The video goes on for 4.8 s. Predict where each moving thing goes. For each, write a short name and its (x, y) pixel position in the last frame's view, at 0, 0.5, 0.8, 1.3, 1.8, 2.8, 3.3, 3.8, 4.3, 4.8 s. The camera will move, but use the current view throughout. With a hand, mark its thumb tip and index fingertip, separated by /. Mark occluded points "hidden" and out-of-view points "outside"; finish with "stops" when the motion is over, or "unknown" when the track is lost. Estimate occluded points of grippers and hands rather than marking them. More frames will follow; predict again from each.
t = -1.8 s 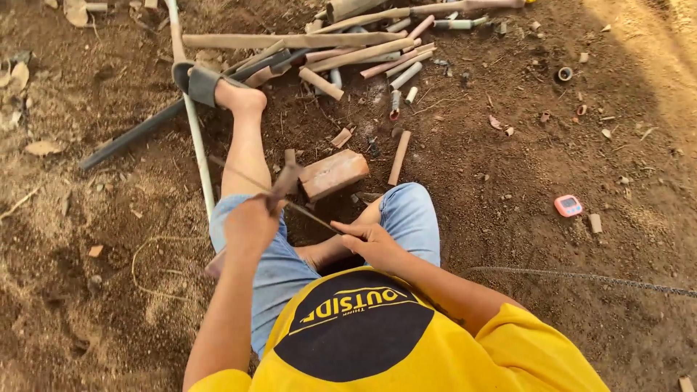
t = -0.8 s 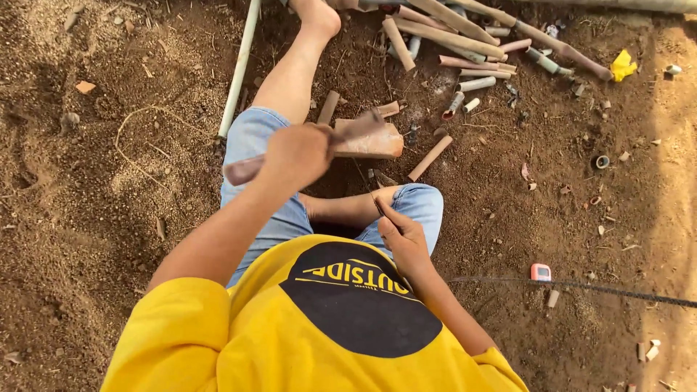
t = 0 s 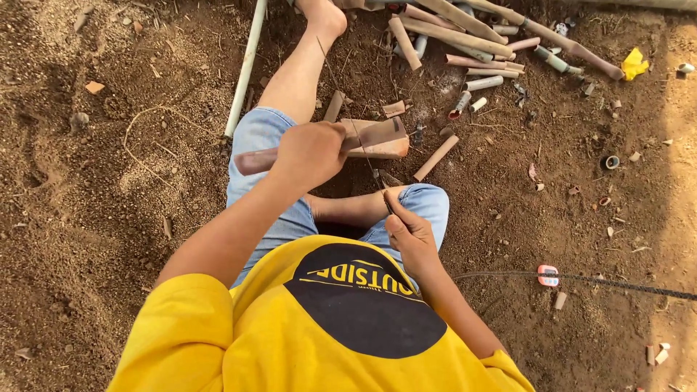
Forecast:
brownish-pink pipe piece: (321, 146) (297, 122) (315, 138) (311, 137) (288, 117) (301, 106) (332, 135) (301, 102) (320, 127) (307, 130)
thin hacksaw blade: (358, 134) (352, 136) (353, 130) (349, 132) (344, 143) (356, 137) (372, 140) (353, 131) (356, 127) (344, 145)
left hand: (341, 146)/(332, 144) (324, 112)/(312, 113) (339, 138)/(329, 137) (335, 137)/(324, 141) (316, 114)/(308, 120) (324, 105)/(315, 107) (351, 141)/(343, 125) (326, 97)/(314, 100) (331, 125)/(328, 130) (331, 128)/(320, 129)
right hand: (392, 216)/(388, 193) (396, 217)/(392, 194) (392, 215)/(388, 191) (392, 214)/(374, 209) (386, 225)/(372, 228) (389, 216)/(374, 214) (389, 208)/(373, 201) (388, 215)/(372, 218) (384, 203)/(371, 199) (370, 199)/(356, 192)

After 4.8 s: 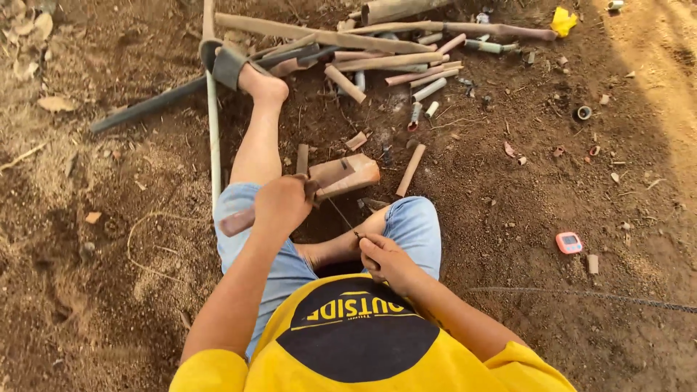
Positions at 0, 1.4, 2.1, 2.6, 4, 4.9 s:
brownish-pink pipe piece: (289, 196) (284, 186) (266, 171) (255, 166) (240, 175) (227, 174)
thin hacksaw blade: (329, 198) (328, 188) (316, 174) (313, 176) (298, 186) (296, 189)
left hand: (308, 188)/(301, 192) (308, 183)/(297, 178) (293, 157)/(277, 164) (282, 155)/(269, 158) (269, 156)/(252, 169) (256, 153)/(239, 168)
right hand: (366, 238)/(353, 236) (362, 232)/(347, 233) (368, 240)/(349, 237) (367, 241)/(351, 243) (354, 248)/(344, 251) (357, 253)/(344, 259)

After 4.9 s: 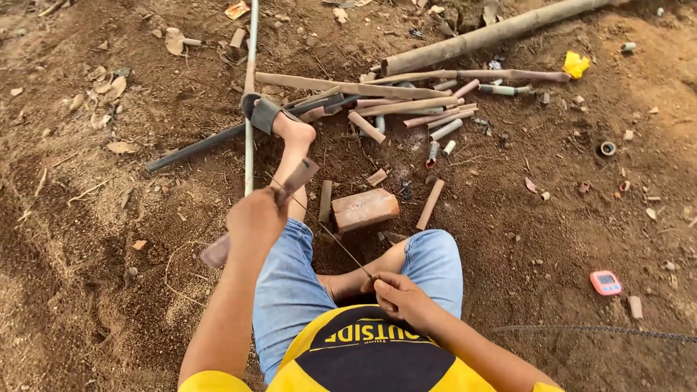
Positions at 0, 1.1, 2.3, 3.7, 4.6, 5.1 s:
brownish-pink pipe piece: (261, 212) (269, 207) (278, 206) (299, 214) stops
thin hacksaw blade: (320, 224) (329, 222) (325, 214) (335, 214) (336, 211) (332, 203)
left hand: (286, 193)/(272, 208) (288, 189)/(277, 203) (300, 193)/(285, 205) (316, 205)/(308, 214) (322, 204)/(315, 210) (318, 204)/(310, 206)
right hand: (377, 283)/(365, 291) (383, 275)/(380, 287) (377, 268)/(360, 263) (374, 261)/(356, 264) (377, 267)/(362, 272) (376, 263)/(362, 268)

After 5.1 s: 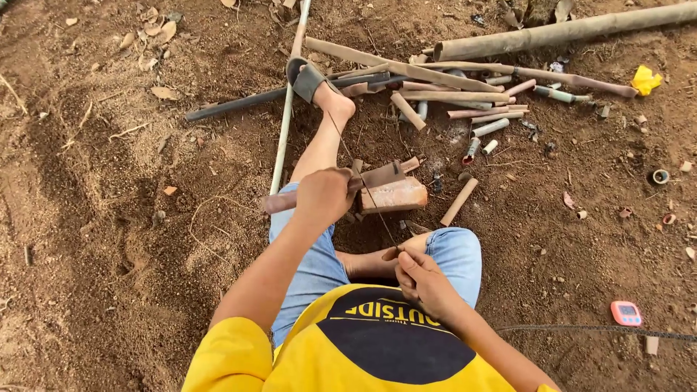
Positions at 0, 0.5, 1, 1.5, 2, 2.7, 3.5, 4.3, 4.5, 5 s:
brownish-pink pipe piece: (333, 188) (317, 174) (333, 203) (320, 193) (313, 189) (310, 182) (334, 197) (337, 200) (323, 190) (318, 190)
thin hacksaw blade: (366, 187) (359, 188) (367, 204) (360, 203) (356, 202) (358, 198) (364, 189) (366, 187) (360, 197) (358, 197)
left hand: (352, 186)/(343, 187) (342, 162)/(326, 172) (352, 199)/(343, 203) (340, 186)/(331, 195) (334, 177)/(323, 188) (328, 176)/(318, 180) (357, 188)/(344, 196) (360, 194)/(349, 195) (340, 188)/(334, 185) (339, 180)/(329, 186)
right hand: (402, 255)/(386, 258) (398, 259)/(383, 263) (399, 260)/(382, 259) (404, 266)/(388, 262) (403, 264)/(388, 264) (401, 266)/(386, 273) (401, 256)/(385, 258) (400, 252)/(384, 256) (403, 255)/(388, 249) (400, 258)/(383, 252)

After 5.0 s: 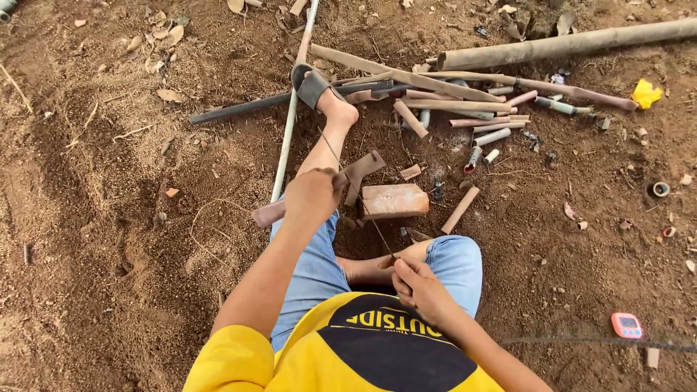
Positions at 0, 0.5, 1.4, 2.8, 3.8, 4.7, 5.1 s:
brownish-pink pipe piece: (319, 189) (324, 195) (329, 218) (327, 228) (321, 229) (313, 226) (312, 226)
thin hacksaw blade: (358, 197) (361, 197) (355, 213) (358, 215) (354, 223) (353, 230) (349, 224)
left hand: (340, 180)/(330, 186) (343, 189)/(337, 201) (350, 215)/(336, 218) (340, 226)/(337, 225) (333, 224)/(331, 224) (322, 222)/(323, 217) (322, 222)/(321, 219)
right hand: (400, 258)/(383, 252) (397, 261)/(386, 267) (389, 261)/(378, 266) (393, 269)/(383, 242) (394, 275)/(383, 248) (395, 282)/(383, 256) (392, 277)/(378, 251)

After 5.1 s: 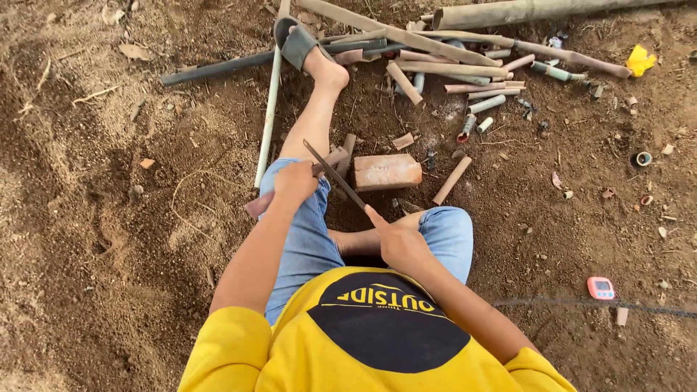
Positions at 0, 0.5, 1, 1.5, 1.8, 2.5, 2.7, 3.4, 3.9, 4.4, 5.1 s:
brownish-pink pipe piece: (298, 181) (296, 180) (296, 182) (299, 178) (298, 178) (297, 178) (295, 177) (297, 179) (295, 180) (307, 177) (307, 169)
left hand: (309, 177)/(308, 173) (307, 174)/(308, 174) (308, 176)/(307, 173) (311, 170)/(308, 170) (311, 171)/(310, 174) (310, 172)/(309, 172) (310, 172)/(307, 173) (313, 172)/(309, 172) (313, 173)/(308, 178) (326, 168)/(316, 174) (322, 164)/(310, 173)
right hand: (381, 231)/(367, 205) (380, 235)/(366, 210) (370, 225)/(357, 200) (371, 222)/(359, 199) (376, 227)/(363, 201) (368, 221)/(356, 197) (365, 217)/(354, 192) (371, 226)/(359, 200) (377, 230)/(363, 203) (381, 235)/(371, 205) (390, 242)/(377, 221)

